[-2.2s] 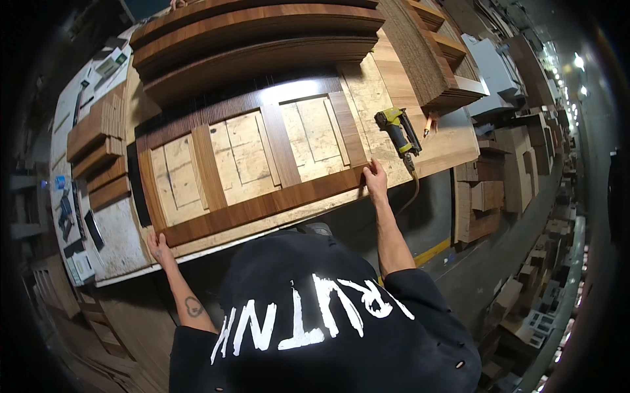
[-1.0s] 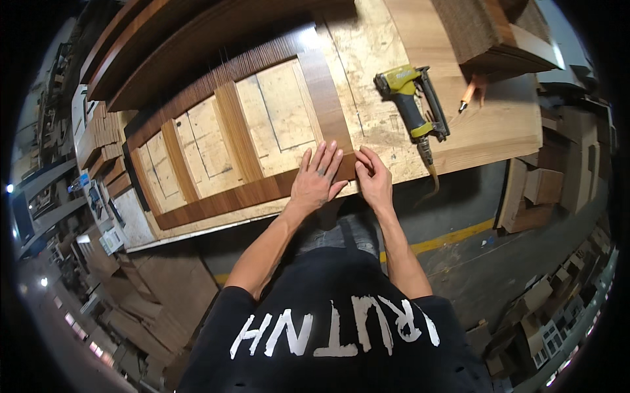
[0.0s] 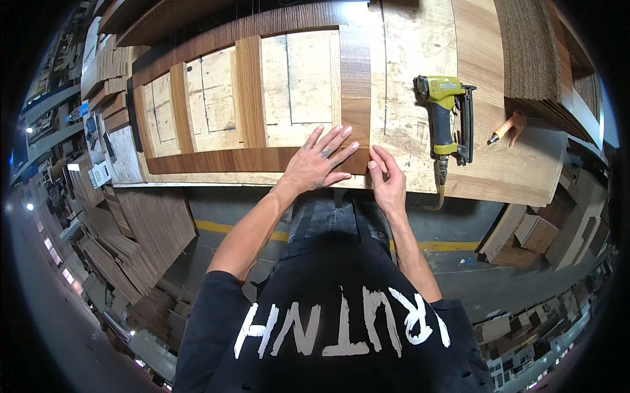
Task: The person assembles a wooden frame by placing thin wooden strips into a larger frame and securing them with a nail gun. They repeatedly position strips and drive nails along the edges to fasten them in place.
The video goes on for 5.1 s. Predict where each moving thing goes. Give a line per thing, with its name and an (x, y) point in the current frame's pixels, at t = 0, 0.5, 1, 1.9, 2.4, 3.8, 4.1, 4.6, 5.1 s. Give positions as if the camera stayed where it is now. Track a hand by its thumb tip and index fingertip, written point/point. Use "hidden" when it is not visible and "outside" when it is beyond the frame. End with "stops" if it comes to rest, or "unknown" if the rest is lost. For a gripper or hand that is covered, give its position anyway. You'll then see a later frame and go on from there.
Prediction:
brown wooden frame: (241, 96) (245, 96) (243, 96) (244, 97) (253, 104) stops
yellow pneumatic nail gun: (444, 116) (444, 116) (444, 116) (444, 116) (455, 133) (380, 165) (381, 165) (384, 166) (308, 151)
left hand: (349, 178)/(357, 144) (349, 177)/(348, 135) (339, 177)/(331, 143) (348, 177)/(352, 145) (350, 177)/(355, 145) (350, 176)/(350, 138) (349, 176)/(349, 137) (318, 172)/(301, 131) (268, 175)/(248, 135)
right hand: (371, 162)/(374, 148) (372, 164)/(379, 145) (373, 164)/(376, 146) (398, 148)/(416, 130) (437, 137)/(449, 134) (382, 182)/(385, 168) (385, 183)/(389, 171) (382, 185)/(390, 172) (309, 171)/(319, 153)

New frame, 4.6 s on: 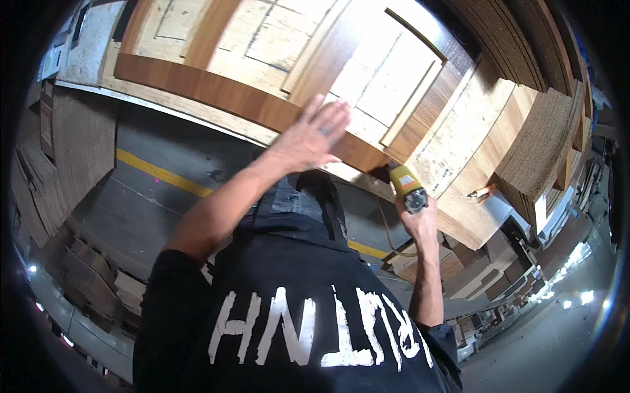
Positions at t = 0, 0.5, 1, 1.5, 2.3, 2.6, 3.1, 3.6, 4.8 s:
yellow pneumatic nail gun: (406, 185) (355, 141) (340, 138) (324, 147) (326, 148) (320, 143) (318, 140) (313, 137) (212, 92)
left hand: (336, 161)/(346, 115) (282, 141)/(285, 85) (281, 143)/(303, 107) (279, 145)/(301, 109) (278, 144)/(300, 107) (275, 141)/(300, 106) (276, 134)/(296, 97) (223, 108)/(207, 54) (145, 87)/(144, 54)
right hand: (397, 200)/(404, 190) (347, 162)/(361, 148) (334, 158)/(342, 144) (318, 164)/(329, 150) (321, 166)/(333, 155) (314, 163)/(325, 148) (312, 157)/(324, 145) (310, 153)/(318, 139) (207, 108)/(224, 98)

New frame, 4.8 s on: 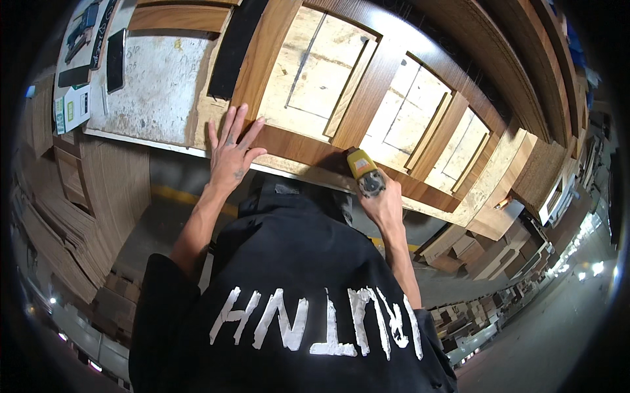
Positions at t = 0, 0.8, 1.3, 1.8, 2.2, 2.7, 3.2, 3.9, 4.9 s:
yellow pneumatic nail gun: (364, 172) (369, 170) (372, 167) (373, 179) (366, 180) (362, 180) (367, 185) (357, 175) (336, 164)
left hand: (263, 150)/(264, 118) (320, 171)/(340, 144) (320, 171)/(339, 145) (320, 172)/(338, 146) (319, 172)/(338, 147) (318, 170)/(337, 146) (320, 171)/(335, 146) (319, 166)/(332, 145) (257, 152)/(245, 111)
right hand: (361, 185)/(369, 174) (368, 185)/(373, 168) (370, 183)/(374, 168) (369, 191)/(375, 178) (360, 194)/(368, 175) (360, 194)/(368, 180) (363, 198)/(370, 183) (353, 191)/(360, 172) (330, 181)/(337, 160)

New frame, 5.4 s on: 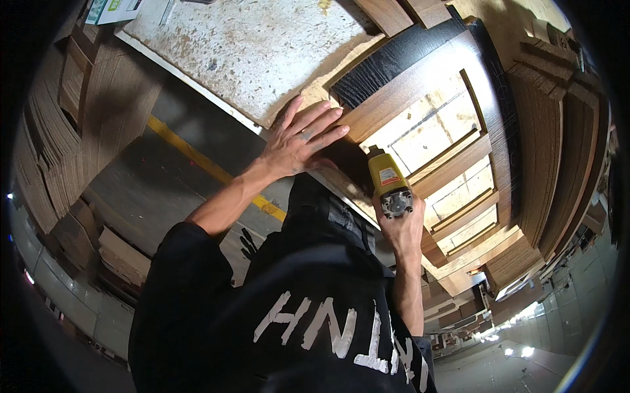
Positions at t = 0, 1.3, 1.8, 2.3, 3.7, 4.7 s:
brown wooden frame: (453, 172) (453, 172) (453, 172) (453, 172) (453, 185) (522, 262)
yellow pneumatic nail gun: (389, 182) (366, 174) (364, 172) (357, 165) (489, 274) (489, 274)
left hand: (330, 162)/(350, 129) (336, 167)/(346, 130) (336, 166)/(344, 126) (335, 166)/(341, 121) (425, 156)/(429, 131) (510, 223)/(526, 213)
right hand: (376, 200)/(388, 180) (355, 198)/(370, 175) (353, 202)/(374, 174) (353, 192)/(367, 174) (470, 226)/(478, 229) (500, 291)/(503, 280)

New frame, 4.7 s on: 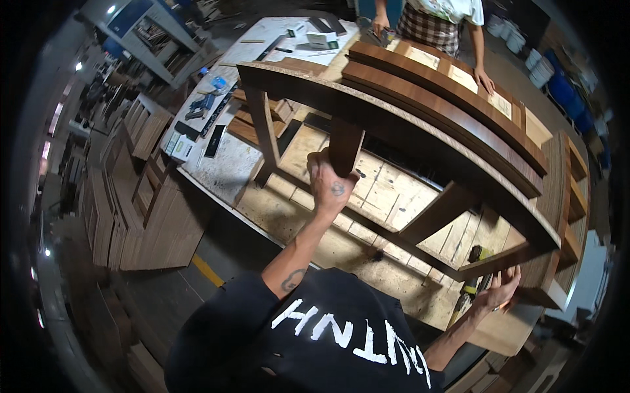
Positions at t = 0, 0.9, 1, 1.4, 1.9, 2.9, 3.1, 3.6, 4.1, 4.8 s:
brown wooden frame: (394, 182) (375, 210) (371, 213) (360, 228) (364, 221) (361, 213) (362, 215) (377, 215) (386, 219) (390, 223)
yellow pneumatic nail gun: (476, 273) (476, 273) (476, 273) (476, 273) (476, 273) (476, 273) (476, 273) (476, 273) (496, 273) (527, 229)
left hand: (354, 173)/(334, 152) (349, 193)/(334, 178) (341, 201)/(327, 185) (288, 242)/(309, 236) (286, 240)/(305, 236) (302, 222)/(299, 236) (306, 226)/(302, 237) (332, 239)/(318, 222) (452, 251)/(444, 227) (456, 249)/(454, 226)
right hand: (517, 274)/(515, 264) (495, 268)/(495, 258) (492, 268)/(492, 258) (482, 277)/(475, 269) (469, 268)/(467, 264) (447, 257)/(463, 256) (445, 259)/(455, 262) (442, 252)/(458, 257) (461, 274)/(479, 264) (508, 250)/(505, 251)

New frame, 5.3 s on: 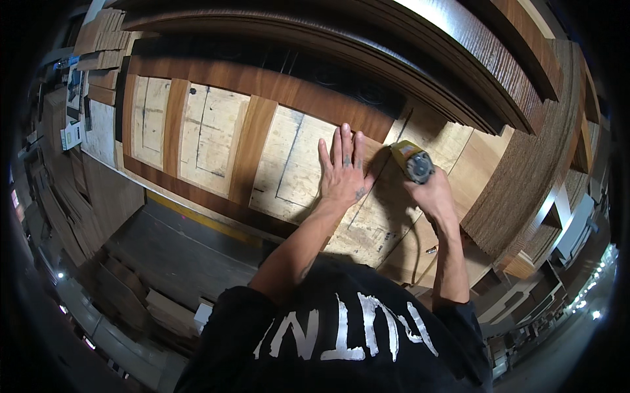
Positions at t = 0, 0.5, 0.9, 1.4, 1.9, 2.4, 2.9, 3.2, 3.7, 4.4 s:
yellow pneumatic nail gun: (412, 162) (423, 163) (437, 172) (437, 173) (437, 172) (438, 169) (428, 172) (402, 164) (396, 167) (395, 167)
left hand: (371, 175)/(355, 132) (374, 161)/(346, 135) (376, 136)/(342, 123) (372, 137)/(341, 125) (373, 137)/(341, 124) (377, 140)/(344, 128) (379, 147)/(351, 131) (375, 147)/(357, 132) stops
right hand: (403, 181)/(406, 168) (413, 177)/(428, 160) (412, 170)/(438, 157) (411, 169)/(438, 154) (413, 171)/(441, 156) (417, 172)/(450, 150) (417, 186)/(419, 178) (402, 189)/(409, 171) (395, 192)/(404, 175) (396, 192)/(404, 173)

